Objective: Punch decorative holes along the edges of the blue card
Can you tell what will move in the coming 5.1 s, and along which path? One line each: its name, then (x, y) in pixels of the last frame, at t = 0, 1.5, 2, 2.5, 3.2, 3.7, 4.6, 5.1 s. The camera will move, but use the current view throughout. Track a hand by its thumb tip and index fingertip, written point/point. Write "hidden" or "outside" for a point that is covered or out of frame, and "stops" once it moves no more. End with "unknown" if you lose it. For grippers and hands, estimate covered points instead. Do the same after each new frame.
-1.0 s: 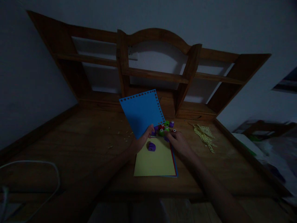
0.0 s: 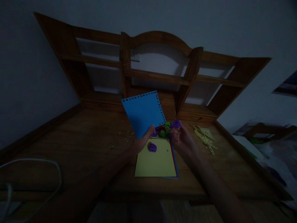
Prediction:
blue card with punched edges: (144, 113) (143, 114) (145, 115) (146, 115) (147, 117) (149, 116) (150, 116) (152, 117)
purple craft punch: (176, 125) (175, 127) (176, 127) (168, 129) (163, 132) stops
left hand: (153, 126)/(153, 133) (153, 127)/(151, 133) (153, 127)/(153, 134) (155, 128)/(153, 135) (156, 130)/(155, 136) stops
right hand: (177, 122)/(176, 127) (178, 126)/(177, 128) (179, 122)/(176, 125) (168, 130)/(167, 130) (161, 137)/(161, 131) (160, 137)/(160, 134) (159, 141)/(160, 134) (160, 140)/(160, 134)

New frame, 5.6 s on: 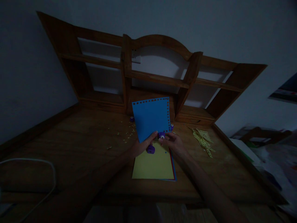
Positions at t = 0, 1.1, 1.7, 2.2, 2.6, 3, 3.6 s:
blue card with punched edges: (152, 118) (156, 120) (158, 121) (158, 122) (158, 119) (162, 117) (159, 115)
purple craft punch: (161, 135) (162, 135) (163, 135) (164, 136) (165, 134) stops
right hand: (160, 141)/(160, 135) (160, 139)/(161, 136) (161, 138)/(162, 137) (162, 137)/(165, 139) (163, 136)/(164, 134) (165, 134)/(166, 132) (164, 134)/(163, 136)

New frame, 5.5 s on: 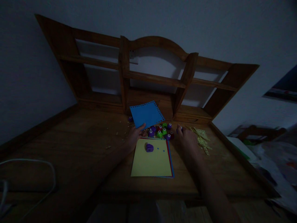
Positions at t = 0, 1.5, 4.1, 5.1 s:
blue card with punched edges: (147, 115) (140, 110) hidden (138, 109)
right hand: (177, 128)/(179, 133) (165, 134)/(166, 132) (158, 132)/(158, 128) (165, 124)/(165, 123)

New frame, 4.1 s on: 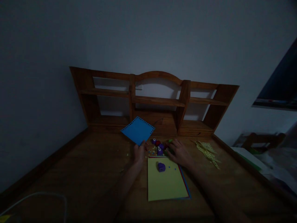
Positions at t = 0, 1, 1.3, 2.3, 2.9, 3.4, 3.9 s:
blue card with punched edges: hidden (147, 129) (158, 130) (165, 131) (163, 132) (168, 134) (165, 143)
green craft punch: (170, 142) (173, 141) (170, 145) (167, 149) (163, 149) (160, 151) (153, 148)
right hand: (168, 149)/(167, 145) (173, 141)/(173, 140) (168, 147)/(167, 143) (169, 146)/(167, 149) (168, 146)/(164, 151) (171, 143)/(170, 154) (178, 139)/(170, 140)

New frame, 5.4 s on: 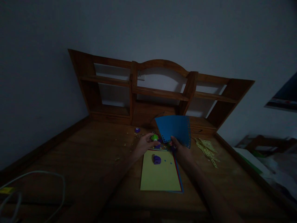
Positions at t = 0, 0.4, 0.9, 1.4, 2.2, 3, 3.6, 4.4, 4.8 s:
blue card with punched edges: (174, 129) (172, 130) (169, 132) (167, 132) (164, 131) (164, 132) (164, 134) (167, 129) (169, 128)
left hand: (160, 143)/(157, 137) (162, 145)/(159, 141) (163, 146)/(160, 142) (162, 146)/(159, 143) (160, 141)/(162, 143) (160, 141)/(161, 142) (160, 141)/(161, 140) (157, 136)/(157, 142) (155, 137)/(157, 139)
right hand: (171, 145)/(172, 142) (172, 138)/(171, 144) (172, 139)/(170, 142) (172, 141)/(169, 142) (168, 141)/(167, 139) (168, 141)/(166, 139) (167, 142)/(168, 147) (169, 141)/(169, 145) (170, 139)/(171, 146)

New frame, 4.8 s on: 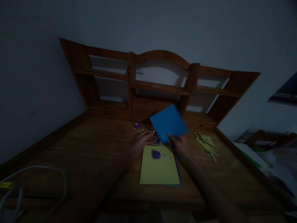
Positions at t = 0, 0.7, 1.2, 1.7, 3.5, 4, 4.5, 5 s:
blue card with punched edges: (169, 123) (169, 124) (170, 122) (175, 121) (173, 122) (191, 120) (191, 122) (193, 122)
right hand: (169, 135)/(170, 141) (170, 133)/(170, 135) (170, 133)/(170, 134) (173, 132)/(174, 134) (172, 132)/(173, 135) (186, 128)/(189, 129) (186, 129)/(188, 131) (188, 129)/(189, 133)

